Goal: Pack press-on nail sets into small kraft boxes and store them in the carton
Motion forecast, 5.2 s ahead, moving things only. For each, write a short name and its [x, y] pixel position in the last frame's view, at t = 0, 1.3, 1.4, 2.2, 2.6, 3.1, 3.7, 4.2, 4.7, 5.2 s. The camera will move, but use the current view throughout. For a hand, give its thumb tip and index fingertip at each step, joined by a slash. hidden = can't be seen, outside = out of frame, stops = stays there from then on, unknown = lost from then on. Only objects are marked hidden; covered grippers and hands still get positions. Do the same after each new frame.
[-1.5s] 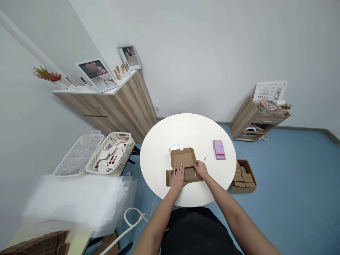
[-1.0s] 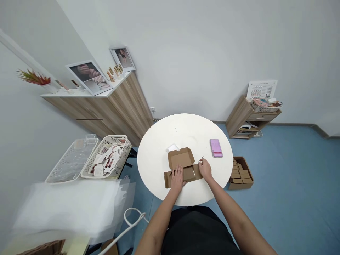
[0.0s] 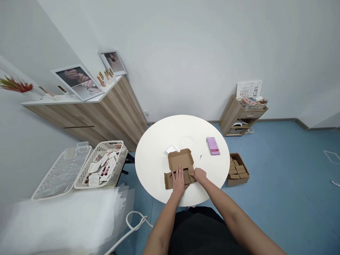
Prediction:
small kraft mailer box: [184, 171] [185, 172] [185, 172] [184, 172] [184, 173] [184, 173] [185, 173] [189, 170] [191, 167] [191, 166]
left hand: [188, 182]/[183, 167] [186, 183]/[184, 168] [183, 181]/[181, 168] [176, 173]/[178, 175] [175, 175]/[177, 173] [170, 175]/[173, 174] [178, 179]/[176, 175] [180, 172]/[180, 170] [182, 166]/[181, 167] [182, 167]/[181, 167]
right hand: [190, 175]/[194, 173] [189, 184]/[186, 166] [190, 185]/[186, 166] [191, 188]/[188, 167] [192, 188]/[188, 166] [192, 189]/[189, 167] [191, 190]/[188, 167] [192, 187]/[192, 165] [193, 179]/[194, 162] [194, 183]/[194, 162]

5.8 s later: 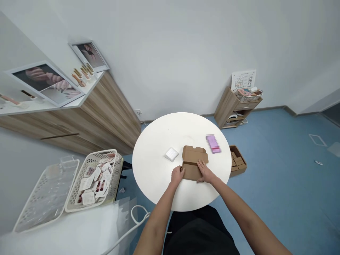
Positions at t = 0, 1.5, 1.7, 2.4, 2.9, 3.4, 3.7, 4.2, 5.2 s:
small kraft mailer box: [192, 167] [194, 158] [194, 158] [192, 161] [192, 160] [193, 163] [195, 166] [195, 170] [196, 171]
white foam-wrapped packet: [172, 154] [193, 165] stops
left hand: [183, 169]/[183, 170] [191, 167]/[190, 161] [191, 167]/[189, 162] [183, 164]/[181, 161] [179, 151]/[178, 149] [181, 154]/[181, 151] [183, 163]/[184, 159] [187, 182]/[186, 170] [186, 186]/[187, 171]
right hand: [196, 183]/[197, 162] [196, 178]/[196, 157] [196, 178]/[195, 157] [199, 161]/[200, 151] [200, 146]/[199, 147] [203, 149]/[200, 146] [206, 157]/[201, 153] [211, 175]/[203, 163] [210, 177]/[202, 166]

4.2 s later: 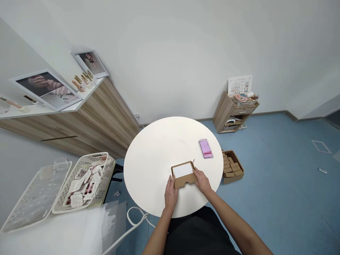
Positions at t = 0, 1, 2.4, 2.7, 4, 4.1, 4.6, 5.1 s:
small kraft mailer box: [184, 176] [185, 177] [178, 166] stops
left hand: [175, 188]/[175, 175] [174, 192]/[176, 177] [168, 166]/[166, 165] [168, 166]/[167, 164] unknown
right hand: [199, 181]/[192, 169] [199, 183]/[192, 172] [188, 162]/[185, 162] stops

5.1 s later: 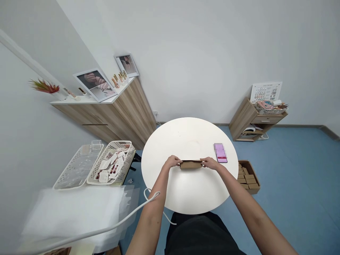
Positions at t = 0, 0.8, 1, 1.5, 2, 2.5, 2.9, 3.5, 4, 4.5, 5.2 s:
small kraft mailer box: [191, 165] [190, 164] [190, 163] [191, 164] [253, 183] [282, 183] [273, 169] [249, 167] [245, 168] [258, 166] hidden
left hand: [182, 162]/[181, 163] [180, 167]/[181, 160] [180, 168]/[182, 159] [183, 168]/[186, 161] [244, 185]/[246, 177] [269, 185]/[266, 170] [262, 178]/[253, 168] [249, 181]/[246, 172] [248, 181]/[243, 173] [257, 176]/[256, 171] [213, 239]/[206, 230]
right hand: [202, 163]/[198, 160] [203, 165]/[199, 158] [201, 168]/[199, 158] [202, 170]/[199, 159] [272, 194]/[269, 179] [296, 193]/[292, 182] [283, 174]/[277, 167] [255, 169]/[250, 166] [249, 171]/[246, 165] [261, 172]/[254, 168] [226, 203]/[220, 200]

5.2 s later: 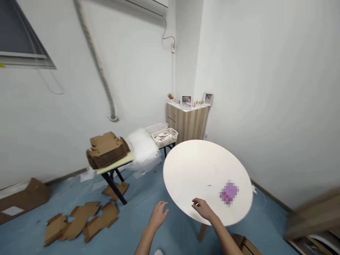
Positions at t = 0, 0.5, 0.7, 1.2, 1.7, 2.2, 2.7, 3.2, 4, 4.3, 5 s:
clear hinged plastic case: hidden hidden hidden hidden hidden [149, 129] [149, 127] [166, 134] [182, 154] [183, 156] [183, 157]
left hand: [166, 208]/[168, 203] [135, 178]/[139, 175] [137, 163]/[141, 162] [137, 144]/[139, 141] [143, 136]/[144, 132] [143, 136]/[145, 132] [148, 127]/[148, 128] [166, 136]/[168, 132] [183, 152]/[185, 153] stops
right hand: [193, 205]/[191, 202] [160, 171]/[160, 170] [159, 158]/[159, 158] [150, 135]/[150, 135] [148, 128]/[149, 127] [149, 128]/[150, 128] [150, 125]/[150, 124] [168, 133]/[168, 135] [182, 151]/[184, 150] [183, 154]/[184, 152] [185, 156]/[186, 156]

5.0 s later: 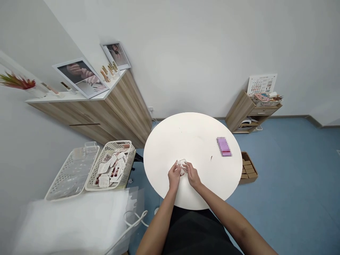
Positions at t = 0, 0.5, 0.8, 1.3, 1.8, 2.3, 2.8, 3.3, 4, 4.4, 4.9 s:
card of dark press-on nails: hidden hidden hidden hidden hidden [115, 164] [124, 172] [163, 168] [177, 170] [177, 172] [181, 172]
left hand: [180, 164]/[178, 160] [172, 163]/[173, 165] [171, 167]/[170, 166] [125, 182]/[122, 176] unknown
right hand: [187, 166]/[183, 163] [192, 163]/[191, 166] [193, 166]/[192, 166] [158, 163]/[157, 162] [122, 165]/[123, 161] [116, 163]/[119, 164] [125, 175]/[126, 176] [167, 166]/[169, 167] [181, 166]/[177, 166] [187, 164]/[185, 161] [191, 162]/[188, 161]

